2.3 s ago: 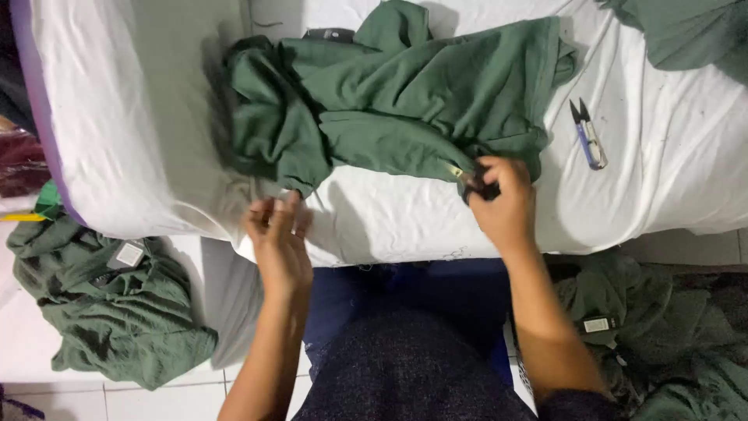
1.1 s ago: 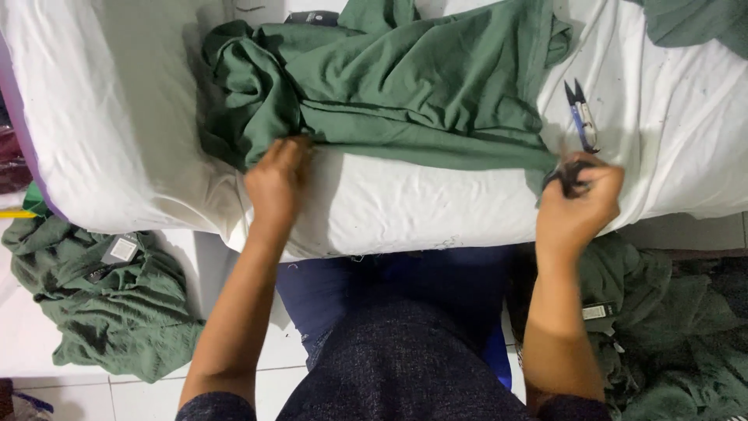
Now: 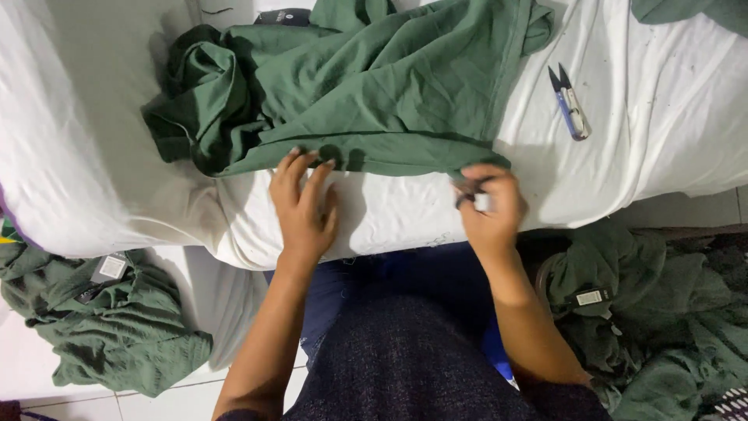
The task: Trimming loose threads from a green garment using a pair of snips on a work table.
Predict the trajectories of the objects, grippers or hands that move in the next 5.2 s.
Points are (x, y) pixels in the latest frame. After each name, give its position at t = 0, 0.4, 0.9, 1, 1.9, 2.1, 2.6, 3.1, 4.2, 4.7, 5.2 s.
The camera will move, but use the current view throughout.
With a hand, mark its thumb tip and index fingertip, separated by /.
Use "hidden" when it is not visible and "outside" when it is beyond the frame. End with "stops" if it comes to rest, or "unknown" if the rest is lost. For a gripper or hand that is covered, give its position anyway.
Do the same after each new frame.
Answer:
black-handled scissors: (470, 191) (464, 174) (453, 199) (439, 184) (435, 177) (471, 165) (502, 175) (532, 152) (463, 167) (425, 215) (446, 217)
left hand: (328, 184)/(332, 161) (346, 169)/(347, 154) (341, 168)/(346, 156) (340, 167)/(345, 156) (353, 182)/(353, 160) (410, 182)/(416, 159) (436, 161)/(436, 161) (431, 162)/(418, 172) (397, 166)/(404, 172) (392, 172)/(399, 179) (393, 183)/(399, 189)
right hand: (462, 180)/(474, 186) (456, 162)/(472, 173) (448, 188)/(465, 202) (441, 170)/(453, 183) (440, 164)/(450, 176) (449, 165)/(479, 171) (483, 171)/(506, 182) (488, 155)/(519, 165) (437, 181)/(458, 179) (418, 227)/(422, 237) (429, 222)/(444, 224)

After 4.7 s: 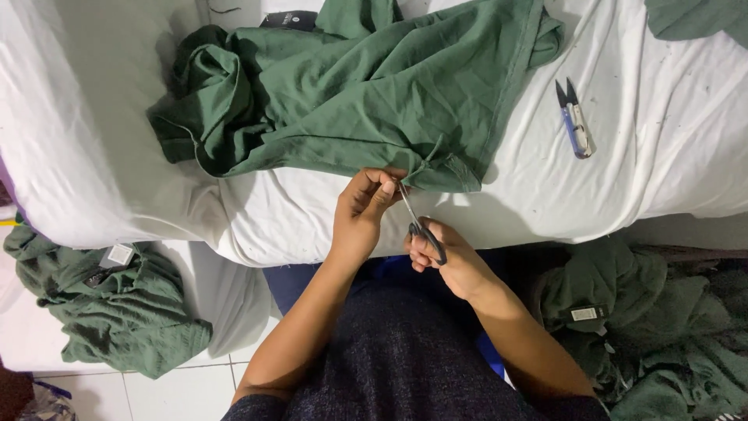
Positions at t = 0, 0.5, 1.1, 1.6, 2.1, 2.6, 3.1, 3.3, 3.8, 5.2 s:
green polo shirt: (360, 94) (359, 95) (361, 98) (345, 35) (364, 85) (356, 92) (357, 97) (355, 97) (354, 104) (344, 98)
black-handled scissors: (418, 225) (439, 228) (451, 179) outside (495, 202) (465, 219) (456, 243) (434, 241) (434, 254) (529, 177)
left hand: (387, 181)/(394, 188) (388, 192)/(393, 198) (312, 192)/(299, 169) (127, 13)/outside (230, 174)/(231, 159) (250, 164)/(238, 157) (258, 168)/(248, 178) (323, 198)/(319, 186) (327, 203)/(333, 207) (264, 196)/(273, 193)
right hand: (410, 236)/(414, 246) (421, 232)/(436, 234) (449, 190)/(465, 183) outside (473, 204)/(499, 219) (464, 213)/(475, 222) (455, 243)/(464, 245) (443, 238)/(451, 244) (446, 250)/(450, 254) (506, 167)/(517, 179)

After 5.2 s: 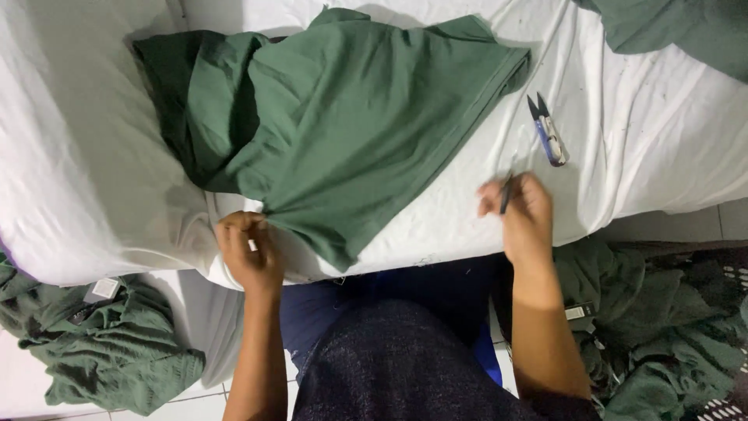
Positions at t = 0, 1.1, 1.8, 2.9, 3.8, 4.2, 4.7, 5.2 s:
green polo shirt: (327, 123) (330, 130) (330, 142) (323, 136) (323, 165) (316, 176) (305, 177) (316, 169)
black-handled scissors: (507, 189) (519, 117) (505, 166) (490, 131) (438, 149) (479, 154) (512, 125) (471, 187)
left hand: (253, 222)/(262, 219) (239, 226)/(233, 223) (238, 248)/(228, 234) (264, 263)/(274, 256) (282, 223)/(266, 219) (211, 232)/(256, 228) (162, 190)/(156, 179) (283, 231)/(256, 206)
right hand: (485, 181)/(496, 191) (490, 121)/(514, 128) (491, 174)/(502, 176) (475, 134)/(503, 137) (421, 160)/(446, 151) (455, 163)/(452, 163) (482, 124)/(511, 122) (462, 191)/(478, 186)

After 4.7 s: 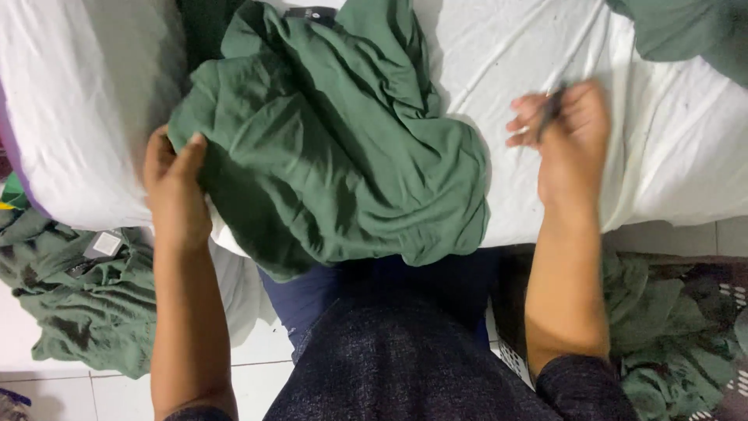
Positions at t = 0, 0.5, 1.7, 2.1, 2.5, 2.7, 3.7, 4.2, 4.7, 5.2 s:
green polo shirt: (333, 146) (344, 141) (342, 138) (352, 138) (325, 37) outside (396, 126) stops
black-handled scissors: (552, 108) (494, 174) (490, 132) (518, 110) hidden hidden (546, 193) (404, 208) (389, 234) (385, 266)
left hand: (196, 138)/(191, 127) (305, 198)/(285, 167) (269, 181)/(223, 153) (227, 150)/(233, 141) outside outside (252, 228)/(252, 223) (291, 173)/(292, 175) (342, 280)/(327, 288) (349, 206)/(341, 192)
right hand: (521, 105)/(551, 105) (484, 178)/(502, 174) (466, 138)/(497, 143) (481, 125)/(497, 116) unknown

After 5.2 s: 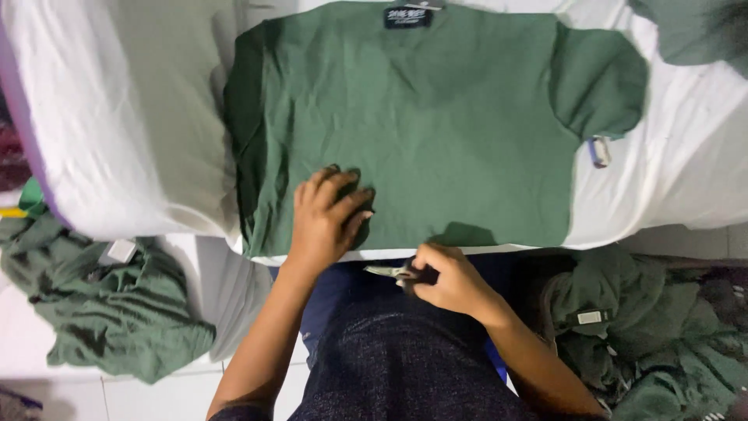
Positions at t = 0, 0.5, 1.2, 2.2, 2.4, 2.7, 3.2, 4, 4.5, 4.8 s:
green polo shirt: (418, 131) (416, 134) (418, 156) (410, 166) (413, 167) (404, 171) (384, 164) (388, 157) (383, 163) (394, 170)
black-handled scissors: (404, 274) (545, 124) (555, 179) (582, 179) (583, 161) (571, 166) (522, 167) (493, 130) (451, 163) (507, 220)
left hand: (370, 214)/(362, 200) (296, 172)/(267, 149) (304, 217)/(295, 197) (401, 221)/(411, 197) (369, 212)/(383, 209) (282, 204)/(283, 198) (384, 238)/(376, 225) (344, 179)/(345, 178) (354, 201)/(348, 191) (394, 266)/(392, 246)
right hand: (412, 275)/(423, 267) (534, 145)/(570, 138) (547, 196)/(582, 183) (559, 170)/(584, 182) (552, 161)/(585, 164) (535, 159)/(574, 158) (493, 174)/(514, 173) (471, 150)/(496, 134) (435, 174)/(458, 157) (486, 228)/(514, 215)

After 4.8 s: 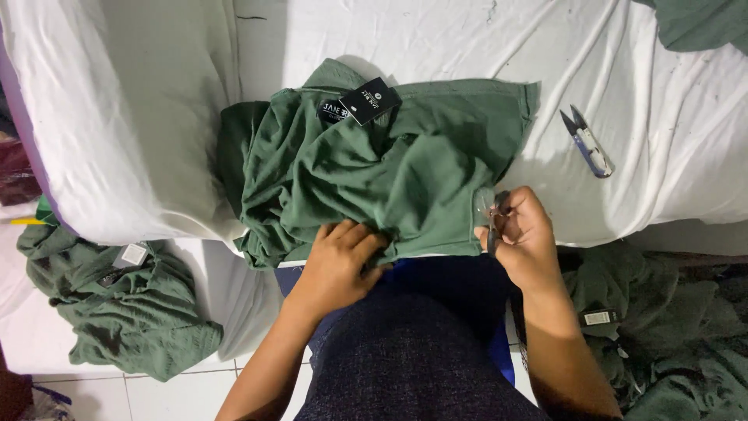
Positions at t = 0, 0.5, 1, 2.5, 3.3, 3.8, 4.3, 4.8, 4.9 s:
black-handled scissors: (493, 218) (485, 153) (526, 163) (534, 152) (535, 261) (534, 122) (506, 119) (519, 242) (513, 247)
left hand: (381, 266)/(379, 245) (398, 159)/(408, 130) (343, 138)/(348, 134) (362, 180)/(354, 177) (371, 184)/(383, 170) (426, 97)/(414, 82) (419, 94)/(417, 97) (436, 100)/(432, 93) (440, 86)/(433, 74)
right hand: (472, 225)/(500, 212) (478, 169)/(504, 154) (498, 167)/(533, 152) (502, 146)/(544, 131) (513, 276)/(522, 246) (523, 132)/(553, 122) (496, 133)/(523, 115) (497, 264)/(500, 231) (497, 267)/(502, 241)

